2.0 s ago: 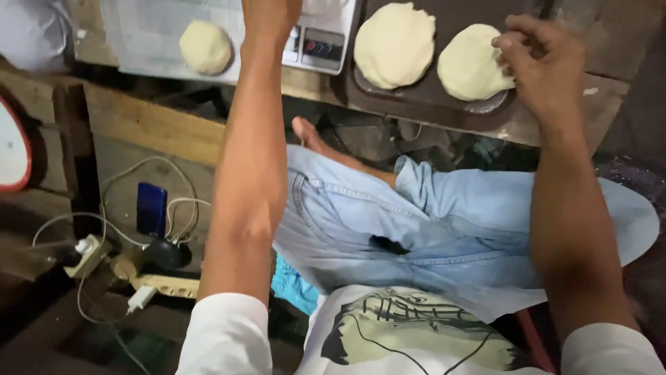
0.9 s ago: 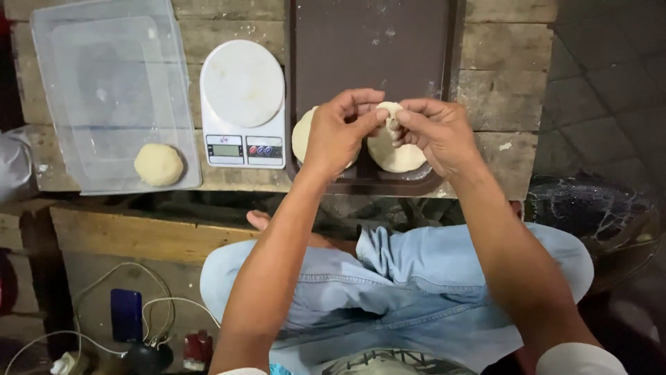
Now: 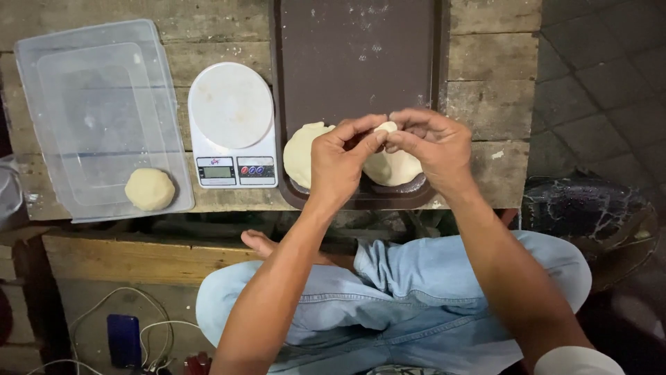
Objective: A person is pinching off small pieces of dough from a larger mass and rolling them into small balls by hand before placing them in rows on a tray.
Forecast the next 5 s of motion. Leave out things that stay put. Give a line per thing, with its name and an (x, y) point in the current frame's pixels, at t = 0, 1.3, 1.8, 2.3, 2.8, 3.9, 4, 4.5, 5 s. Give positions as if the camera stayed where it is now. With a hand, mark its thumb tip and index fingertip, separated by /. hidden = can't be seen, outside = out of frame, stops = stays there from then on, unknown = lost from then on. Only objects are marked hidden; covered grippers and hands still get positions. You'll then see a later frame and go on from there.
small dough ball: (386, 129) (390, 138) (383, 134) (389, 143) (386, 137) (391, 138) (391, 139) (386, 135) (389, 141)
left hand: (382, 133)/(377, 118) (379, 136)/(381, 133) (382, 137)/(378, 122) (379, 138)/(381, 138) (382, 139)/(381, 122) (383, 140)/(383, 132) (382, 137)/(385, 137) (383, 139)/(380, 121) (383, 133)/(388, 142)
right hand: (389, 137)/(394, 118) (397, 141)/(399, 123) (385, 147)/(391, 128) (392, 149)/(395, 124) (389, 147)/(394, 128) (403, 141)/(405, 132) (401, 143)/(403, 127) (390, 149)/(395, 129) (392, 148)/(398, 131)

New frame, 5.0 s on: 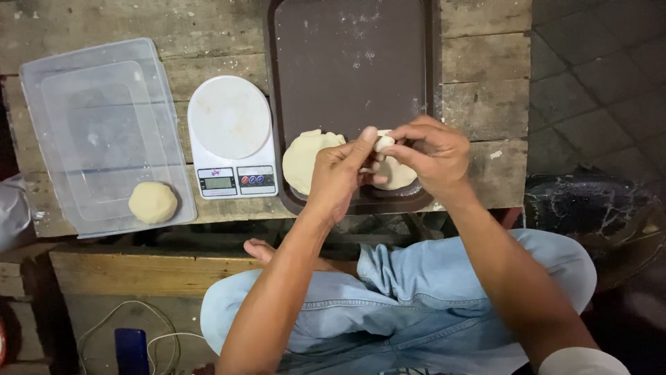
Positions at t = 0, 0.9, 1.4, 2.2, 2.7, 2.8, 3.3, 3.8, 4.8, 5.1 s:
small dough ball: (384, 144) hidden hidden hidden hidden hidden hidden hidden hidden (326, 20)
left hand: (377, 136)/(383, 144) (386, 163)/(408, 160) (418, 183)/(431, 183) (374, 200)/(399, 172) (381, 201)/(409, 175) (341, 184)/(381, 140) (355, 208)/(394, 173) (386, 169)/(388, 153) (353, 173)/(317, 118) (333, 179)/(323, 142)
right hand: (387, 150)/(393, 133) (381, 203)/(372, 125) (374, 217)/(386, 142) (361, 257)/(370, 167) (346, 275)/(349, 180) (316, 307)/(302, 234) (320, 301)/(302, 227) (322, 311)/(300, 270) (348, 127)/(346, 106) (321, 39)/(312, 15)

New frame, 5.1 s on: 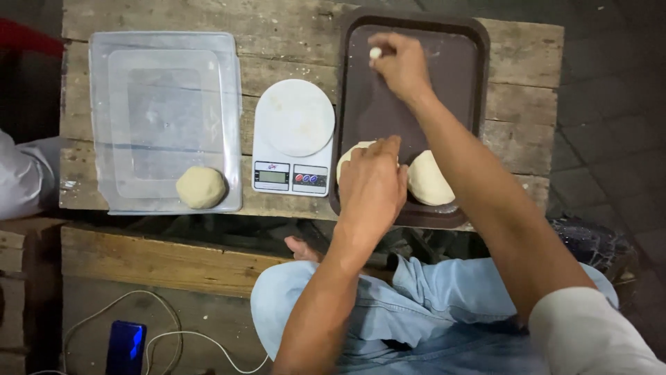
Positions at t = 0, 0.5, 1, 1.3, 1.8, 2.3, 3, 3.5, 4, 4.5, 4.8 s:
small dough ball: (376, 52) (362, 25) (359, 24) (365, 33) stops
small dough ball: hidden hidden hidden hidden hidden hidden hidden (453, 186) (461, 183) (463, 164) (420, 133)
left hand: (400, 170)/(396, 137) (402, 166)/(396, 130) (403, 165)/(396, 129) (395, 161)/(390, 126) (412, 171)/(402, 140) outside (638, 361)/(664, 339) (435, 196)/(453, 163) (434, 186)/(450, 158) (473, 177)/(467, 148) (416, 136)/(409, 128)
right hand: (375, 64)/(372, 44) (366, 33)/(359, 13) (366, 34)/(363, 7) (379, 38)/(377, 10) (461, 157)/(461, 135) (471, 202)/(480, 175) (486, 203)/(484, 178) (444, 200)/(450, 181) (462, 189)/(461, 177) (482, 167)/(463, 159) (514, 156)/(467, 145)

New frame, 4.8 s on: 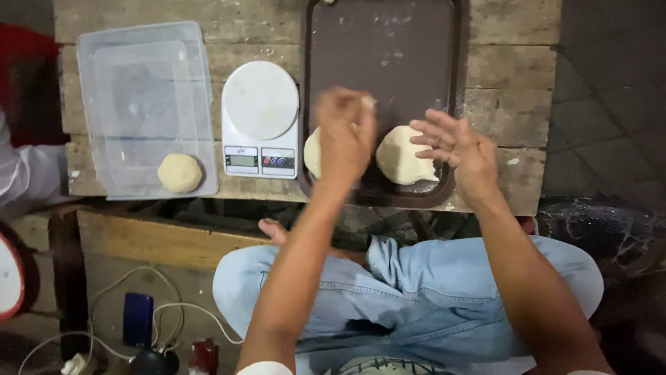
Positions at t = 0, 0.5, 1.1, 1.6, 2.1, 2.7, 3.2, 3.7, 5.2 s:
small dough ball: (367, 102) (273, 102) (399, 129) (406, 138) (408, 127) (407, 132) (406, 132) (412, 130) (406, 129)
left hand: (363, 106)/(357, 97) (264, 99)/(259, 96) (395, 132)/(390, 124) (400, 133)/(398, 134) (401, 128)/(399, 121) (395, 127)/(398, 128) (398, 129)/(395, 123) (400, 127)/(400, 132) (403, 133)/(405, 118)
right hand: (468, 121)/(429, 112) (440, 130)/(424, 125) (402, 140)/(408, 125) (404, 146)/(411, 123) (421, 129)/(418, 124) (414, 138)/(414, 124) (414, 136)/(415, 126) (410, 137)/(418, 126) (407, 138)/(416, 119)

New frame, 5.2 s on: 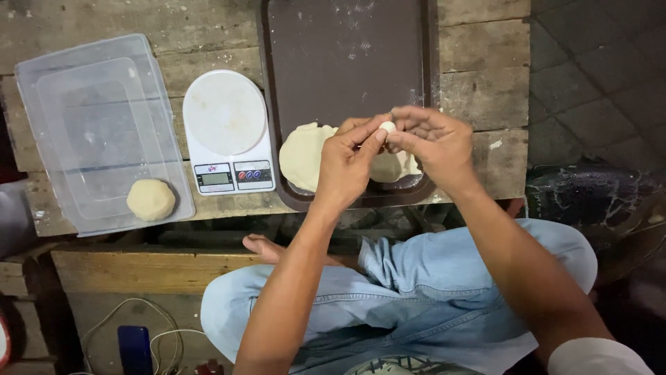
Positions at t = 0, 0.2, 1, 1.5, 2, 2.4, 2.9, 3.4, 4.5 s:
left hand: (385, 135)/(385, 117) (381, 131)/(377, 115) (386, 133)/(376, 113) (381, 133)/(382, 135) (386, 134)/(382, 115) (378, 129)/(381, 131) (383, 129)/(381, 125) (378, 134)/(383, 132) (380, 124)/(383, 132)
right hand: (390, 137)/(397, 115) (397, 133)/(400, 122) (395, 134)/(402, 118) (394, 143)/(398, 119) (389, 139)/(395, 120) (398, 138)/(402, 124) (388, 140)/(394, 121) (397, 140)/(402, 131) (390, 139)/(395, 121)

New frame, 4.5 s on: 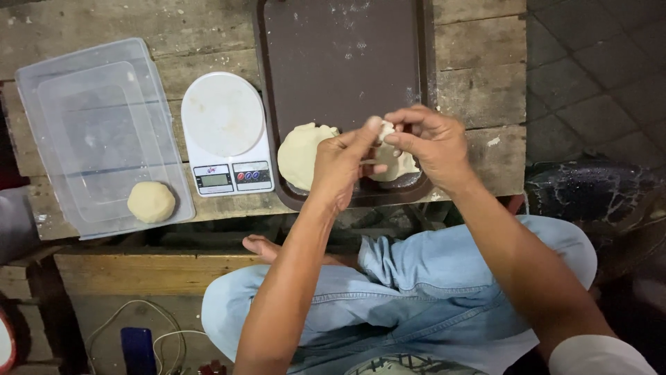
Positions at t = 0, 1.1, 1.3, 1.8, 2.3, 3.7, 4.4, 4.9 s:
small dough ball: (386, 130) hidden hidden hidden hidden hidden (390, 178) (306, 48)
left hand: (378, 124)/(381, 132) (338, 133)/(392, 116) (376, 202)/(366, 147) (340, 208)/(362, 168) (420, 203)/(427, 175) (378, 129)/(413, 103) (371, 138)/(391, 139) (312, 58)/(305, 40)
right hand: (388, 139)/(394, 121) (349, 239)/(337, 166) (368, 253)/(356, 168) (342, 278)/(327, 192) (399, 240)/(397, 149) (384, 241)/(369, 162) (419, 181)/(422, 93) (488, 104)/(498, 56)

